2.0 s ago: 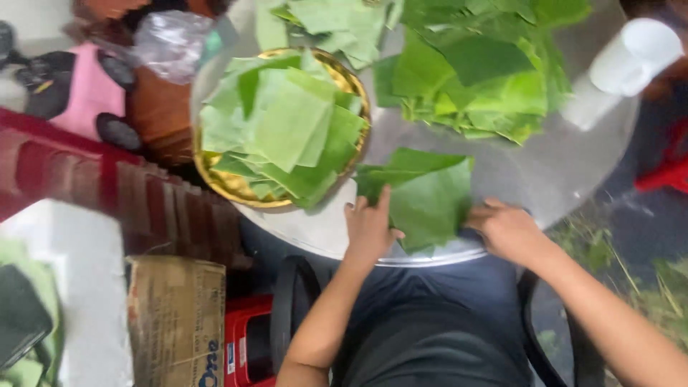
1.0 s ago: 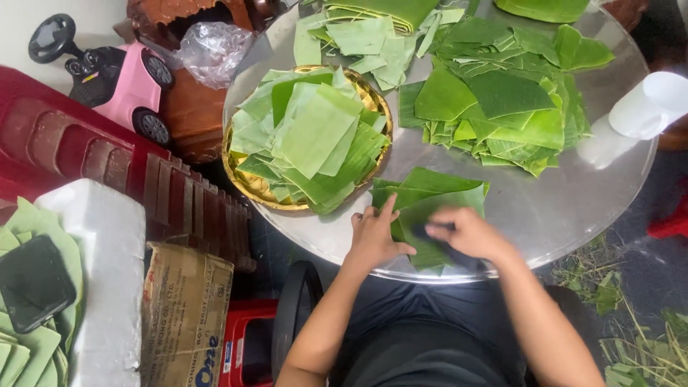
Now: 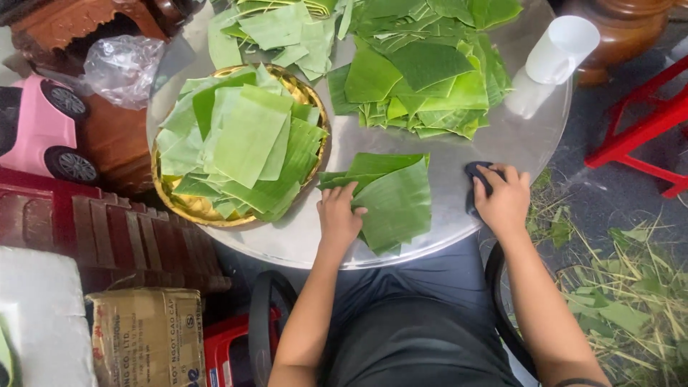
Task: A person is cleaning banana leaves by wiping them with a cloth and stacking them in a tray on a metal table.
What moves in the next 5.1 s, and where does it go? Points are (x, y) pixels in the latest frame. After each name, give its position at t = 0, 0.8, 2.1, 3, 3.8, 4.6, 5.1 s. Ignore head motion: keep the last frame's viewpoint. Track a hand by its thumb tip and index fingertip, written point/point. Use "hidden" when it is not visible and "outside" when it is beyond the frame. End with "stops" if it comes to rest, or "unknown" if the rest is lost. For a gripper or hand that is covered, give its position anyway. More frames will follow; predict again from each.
dark blue cloth: (477, 183) (488, 191) (488, 191) (360, 207) (400, 189) (511, 197) (501, 202)
gray-green banana leaf piece: (396, 206) (226, 159) stops
squarish banana leaf piece with pale underside: hidden (368, 206) (370, 206) (368, 209) (371, 206) (379, 204) (395, 216)
left hand: (364, 209)/(356, 186) (238, 182)/(206, 169) (342, 229)/(336, 224) (348, 232)/(340, 225) (343, 229)/(341, 224) (425, 264)/(410, 230) (402, 216)/(405, 227)
right hand: (477, 177)/(478, 168) (572, 162)/(586, 142) (654, 231)/(644, 223) (361, 212)/(353, 205) (389, 175)/(387, 169) (513, 182)/(513, 179) (504, 182)/(504, 180)

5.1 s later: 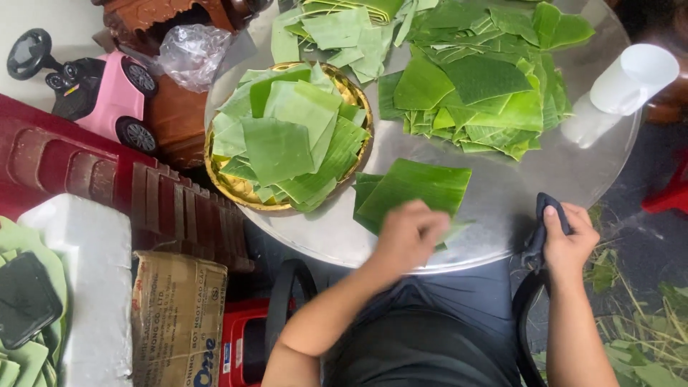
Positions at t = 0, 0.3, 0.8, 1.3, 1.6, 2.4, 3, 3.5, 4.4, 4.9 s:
dark blue cloth: (543, 228) (533, 225) (416, 192) (393, 196) (401, 206) (392, 210) (406, 192) (420, 178) (398, 194) (484, 192)
squarish banana leaf piece with pale underside: (430, 224) (420, 187) (398, 187) (418, 184) (412, 183) (417, 181) (417, 178) (403, 191) (415, 182) (411, 180)
left hand: (437, 225)/(439, 236) (375, 164)/(378, 162) (370, 209)/(360, 199) (369, 210)/(361, 202) (371, 213)/(360, 201) (378, 216)/(373, 199) (372, 218)/(375, 202) (375, 210)/(375, 199) (368, 216)/(374, 199) (381, 197)/(374, 192)
right hand: (549, 208)/(549, 206) (538, 208)/(541, 206) (413, 183)/(405, 174) (376, 201)/(371, 194) (392, 214)/(383, 209) (378, 195)/(373, 187) (388, 183)/(382, 177) (398, 167)/(393, 166) (386, 184)/(380, 176) (469, 175)/(466, 163)

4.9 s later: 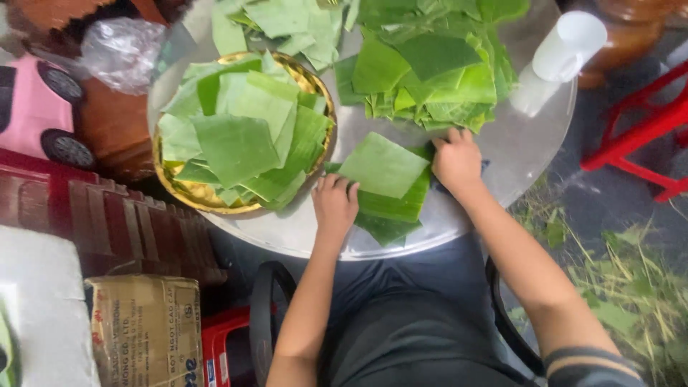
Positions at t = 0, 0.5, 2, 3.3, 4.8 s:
dark blue cloth: (451, 170) (396, 172) (371, 200) (377, 212) (464, 195)
squarish banana leaf piece with pale underside: (382, 166) (373, 169) (259, 139) stops
large ribbed banana leaf piece: (396, 201) (396, 201) (403, 177) (406, 187) (405, 200)
left hand: (355, 186)/(347, 183) (355, 188)/(344, 182) (353, 217)/(345, 210) (359, 235)/(353, 219) (365, 217)/(353, 204)
right hand: (436, 154)/(432, 143) (382, 159)/(375, 151) (358, 193)/(349, 186) (362, 206)/(353, 200) (459, 196)/(458, 184)

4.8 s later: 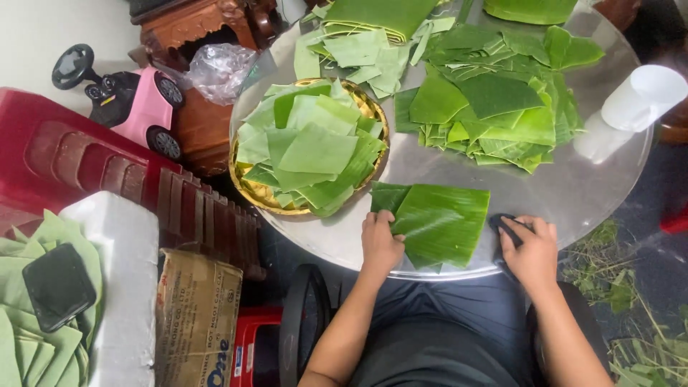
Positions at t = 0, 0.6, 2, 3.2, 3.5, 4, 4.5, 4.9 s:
dark blue cloth: (507, 231) (538, 227) (417, 240) (398, 223) (453, 192) (430, 248) (401, 227) (429, 202)
large ribbed banana leaf piece: (442, 224) (443, 219) (433, 219) (434, 217) (427, 223) (429, 221) (435, 219) (432, 225)
left hand: (402, 237)/(392, 223) (390, 232)/(400, 222) (369, 246)/(370, 228) (376, 247)/(381, 235) stops
right hand: (502, 231)/(501, 219) (535, 221)/(539, 214) (405, 244)/(403, 244) (381, 226)/(376, 218) (435, 192)/(432, 186) (424, 257)/(413, 245) (391, 232)/(385, 221) (406, 208)/(403, 199)

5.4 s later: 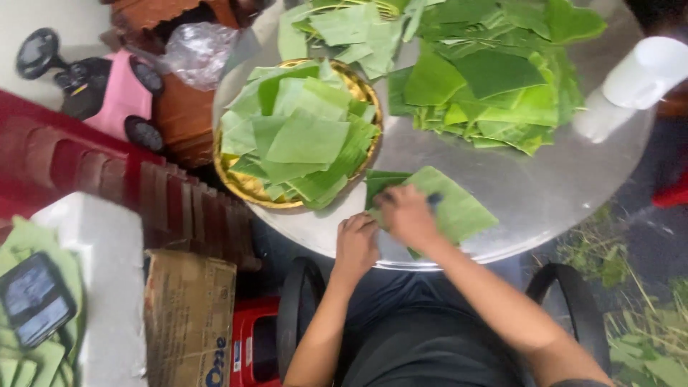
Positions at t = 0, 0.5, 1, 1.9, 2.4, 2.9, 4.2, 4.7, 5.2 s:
dark blue cloth: (404, 203) (404, 217) (427, 227) (503, 205) stops
large ribbed banana leaf piece: (435, 209) (434, 206) (431, 210) (368, 153) (284, 116) (266, 105) (286, 105) (293, 103) (246, 141)
left hand: (372, 242)/(379, 227) (367, 238)/(376, 224) (374, 229)/(376, 216) (310, 160)/(321, 164) (309, 149)/(276, 128) (317, 154)/(301, 129) (316, 127)/(281, 119) (306, 135)/(298, 138) (272, 169)/(256, 166)
right hand: (387, 212)/(379, 201) (390, 227)/(381, 217) (413, 232)/(406, 222) (493, 207)/(494, 197) (493, 207)/(495, 198) (491, 205)/(492, 195) stops

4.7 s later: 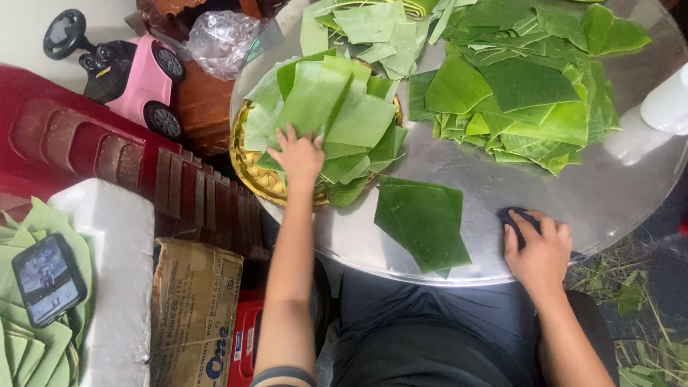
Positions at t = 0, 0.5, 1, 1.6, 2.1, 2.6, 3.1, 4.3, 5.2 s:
dark blue cloth: (519, 225) (518, 224) (514, 218) (438, 220) (441, 211) (463, 210) (481, 217) (437, 199) (476, 208)
large ribbed banana leaf piece: (312, 102) (261, 137) stops
dark green banana leaf piece: (423, 224) (423, 224) (422, 223) (417, 221) (417, 216) (422, 254) (414, 246) (421, 243) (431, 234)
left hand: (322, 136)/(314, 137) (285, 168)/(270, 162) (383, 217)/(379, 204) (370, 219)/(379, 184) (370, 224)/(382, 186) (452, 297)/(453, 269) (414, 277)/(406, 275) (421, 291)/(426, 290) (398, 246)/(389, 231)
right hand: (509, 226)/(512, 213) (510, 224)/(512, 211) (507, 212)/(506, 205) (404, 238)/(394, 227) (420, 222)/(412, 215) (466, 187)/(456, 176) (486, 194)/(477, 184) (421, 213)/(414, 199) (476, 215)/(473, 201)

